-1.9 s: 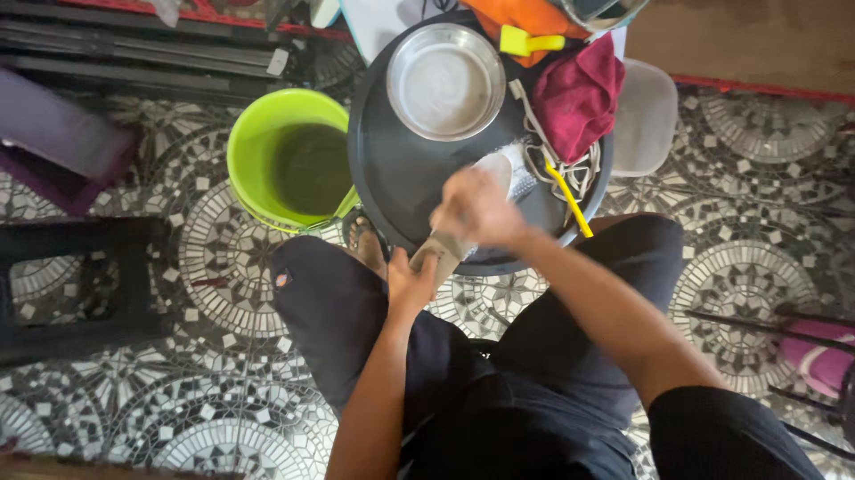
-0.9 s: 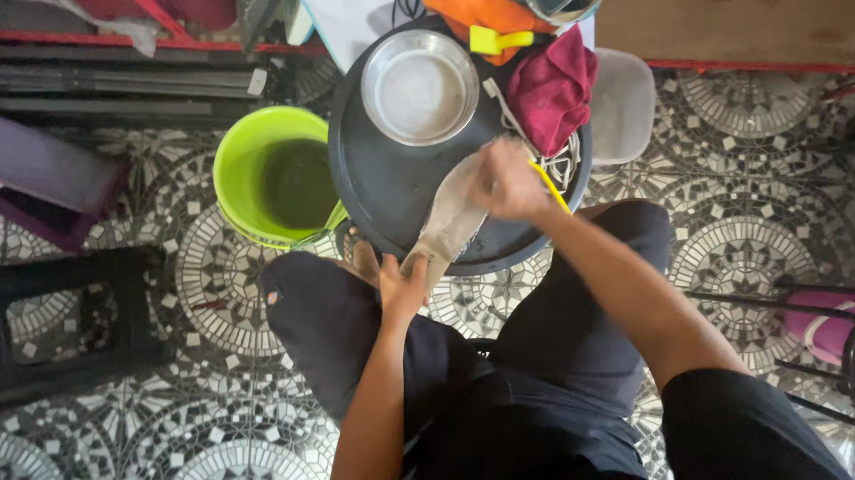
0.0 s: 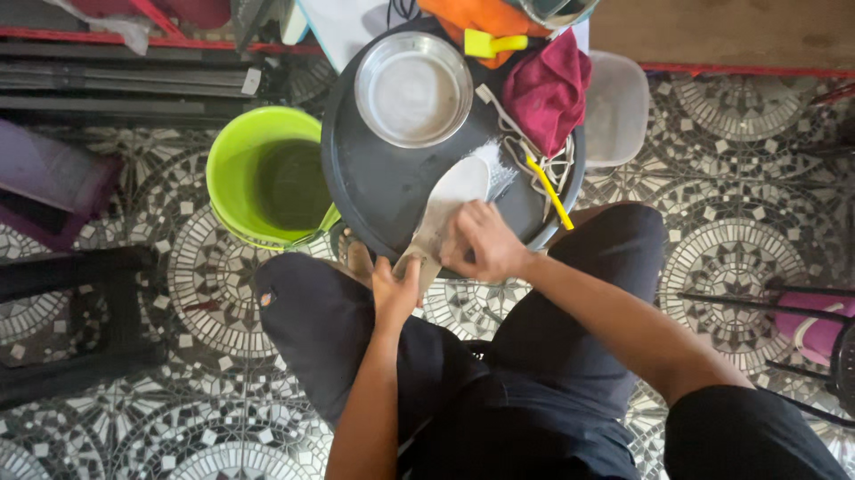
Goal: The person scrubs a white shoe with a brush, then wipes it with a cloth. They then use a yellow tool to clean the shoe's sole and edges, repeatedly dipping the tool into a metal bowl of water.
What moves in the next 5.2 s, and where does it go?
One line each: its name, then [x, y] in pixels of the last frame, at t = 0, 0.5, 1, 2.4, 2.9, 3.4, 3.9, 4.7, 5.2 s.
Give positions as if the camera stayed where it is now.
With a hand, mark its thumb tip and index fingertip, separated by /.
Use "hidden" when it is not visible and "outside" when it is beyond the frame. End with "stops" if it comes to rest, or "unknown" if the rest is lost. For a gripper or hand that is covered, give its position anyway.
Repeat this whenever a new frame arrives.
wooden scrub brush: [460, 245] [490, 183] [461, 230] [439, 220] [455, 193] [465, 166] [433, 229] [456, 183] [452, 181]
right hand: [442, 265]/[454, 235] [474, 188]/[493, 167] [441, 241]/[460, 217] [423, 220]/[431, 203] [436, 200]/[452, 175] [453, 160]/[466, 144] [410, 241]/[423, 214] [441, 183]/[455, 163] [436, 172]/[454, 155]

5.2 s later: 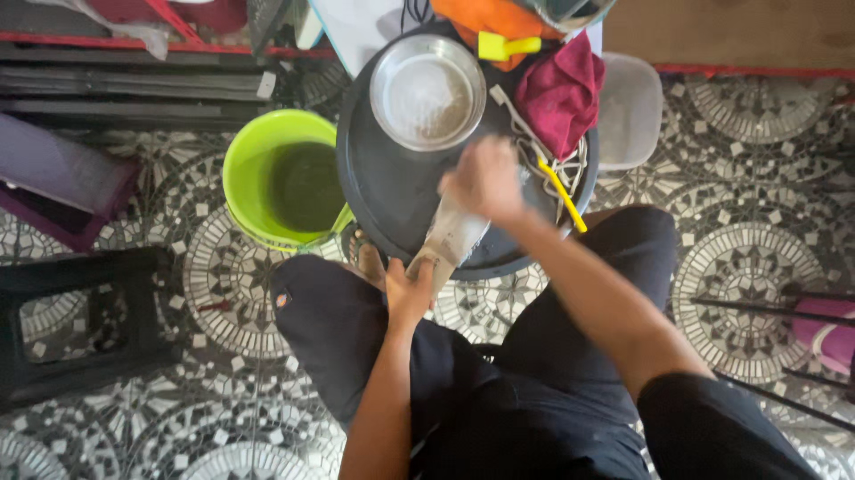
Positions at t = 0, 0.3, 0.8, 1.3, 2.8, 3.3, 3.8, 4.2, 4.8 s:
wooden scrub brush: [462, 184] [481, 164] [471, 208] [502, 179] [451, 239] [480, 172] [443, 234] [447, 219] [450, 211]
right hand: [446, 175]/[463, 158] [457, 169]/[483, 144] [452, 217]/[464, 187] [484, 193]/[503, 160] [432, 258]/[446, 228] [461, 186]/[478, 154] [421, 248]/[436, 220] [429, 227]/[438, 206] [432, 216]/[442, 196]

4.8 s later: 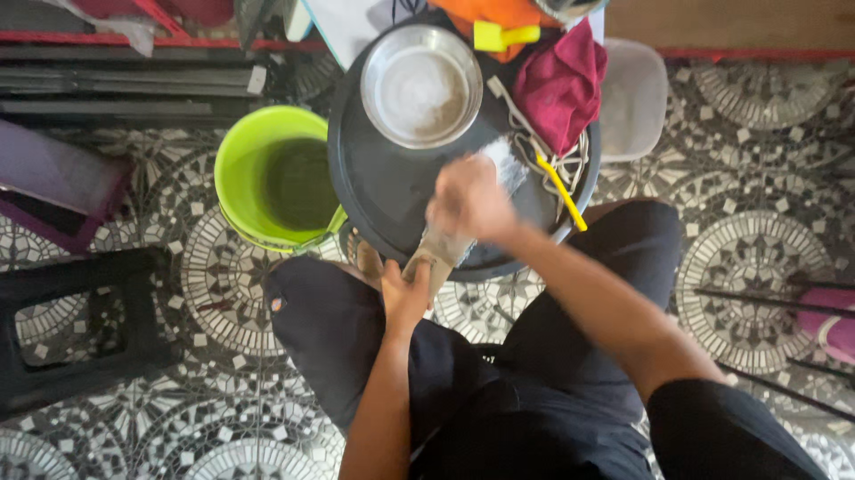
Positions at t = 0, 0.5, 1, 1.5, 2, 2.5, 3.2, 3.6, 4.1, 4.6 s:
wooden scrub brush: [448, 209] [440, 230] [479, 157] [458, 189] [440, 227] [484, 159] [499, 220] [534, 217] [525, 226] [489, 144]
left hand: [426, 259]/[416, 277] [430, 264]/[419, 276] [429, 260]/[417, 276] [432, 261]/[416, 277] [423, 259]/[418, 273] [431, 260]/[421, 276] [434, 260]/[417, 276] [432, 260]/[419, 274] [428, 264]/[414, 268] [434, 262]/[432, 270]
right hand: [429, 214]/[439, 193] [418, 243]/[418, 225] [462, 168]/[472, 143] [440, 193]/[445, 183] [427, 246]/[421, 221] [464, 168]/[476, 145] [481, 226]/[488, 211] [553, 200]/[545, 196] [539, 224]/[538, 212] [489, 150]/[498, 124]

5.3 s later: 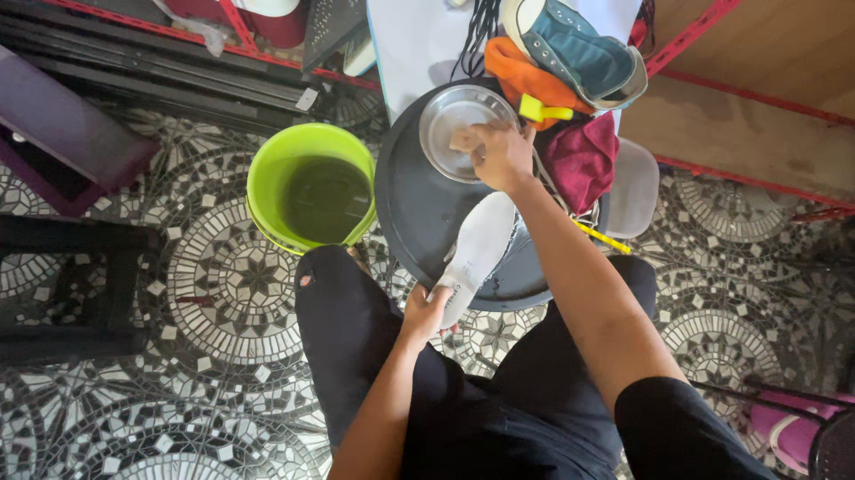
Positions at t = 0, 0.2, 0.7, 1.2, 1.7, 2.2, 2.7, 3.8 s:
wooden scrub brush: [466, 140] [471, 133] [487, 151] [474, 265] [499, 237] [489, 234] [463, 261] [496, 225]
left hand: [453, 289]/[451, 299] [455, 290]/[453, 301] [444, 292]/[437, 300] stops
right hand: [476, 157]/[469, 130] [483, 145]/[480, 121] [496, 159]/[498, 138] [461, 268]/[464, 248] [489, 236]/[493, 215] [476, 235]/[484, 212] [446, 260]/[453, 240] [482, 233]/[489, 205]

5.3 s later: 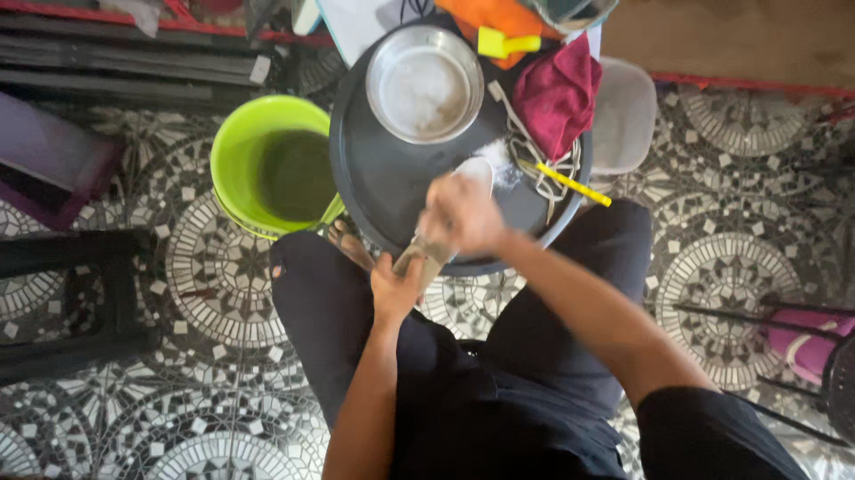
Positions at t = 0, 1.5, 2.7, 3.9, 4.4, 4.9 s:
wooden scrub brush: [440, 221] [452, 226] [487, 219] [440, 230] [380, 189] [388, 187]
right hand: [425, 230]/[431, 205] [445, 237]/[443, 204] [470, 227]/[479, 210] [421, 226]/[430, 206] [382, 199]/[377, 183] [545, 106]/[592, 58]

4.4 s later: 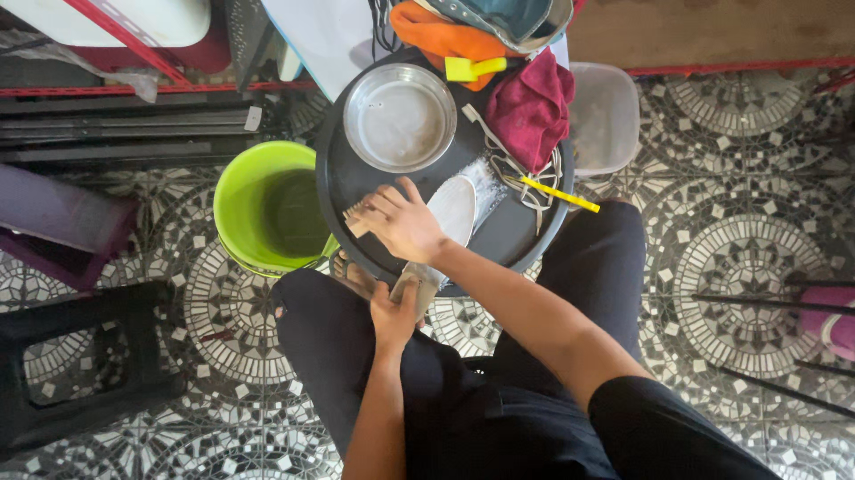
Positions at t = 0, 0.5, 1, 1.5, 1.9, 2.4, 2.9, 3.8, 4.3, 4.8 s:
white shoe insole: [441, 237] [436, 241] [437, 242] [438, 240] [433, 219] [431, 248] [366, 312] [342, 318] [374, 289] [413, 298]
dark red cloth: [530, 108] [520, 104] [586, 73] [607, 171] [464, 242] [490, 167] [475, 190] [462, 192] [470, 246] [471, 235]
left hand: [415, 279]/[406, 296] [414, 279]/[391, 301] [413, 278]/[393, 301] [414, 276]/[399, 296] [395, 282]/[403, 291] [395, 281]/[404, 294] [322, 370]/[342, 364] [301, 392]/[324, 376] [326, 363]/[342, 348] [389, 324]/[393, 321]
right hand: [366, 227]/[360, 212] [516, 114]/[554, 63] [627, 51]/[625, 52] [632, 128]/[631, 128] [414, 268]/[411, 245] [489, 158]/[510, 144] [450, 191]/[471, 162] [453, 195]/[463, 170] [460, 276]/[437, 269] [419, 260]/[412, 240]

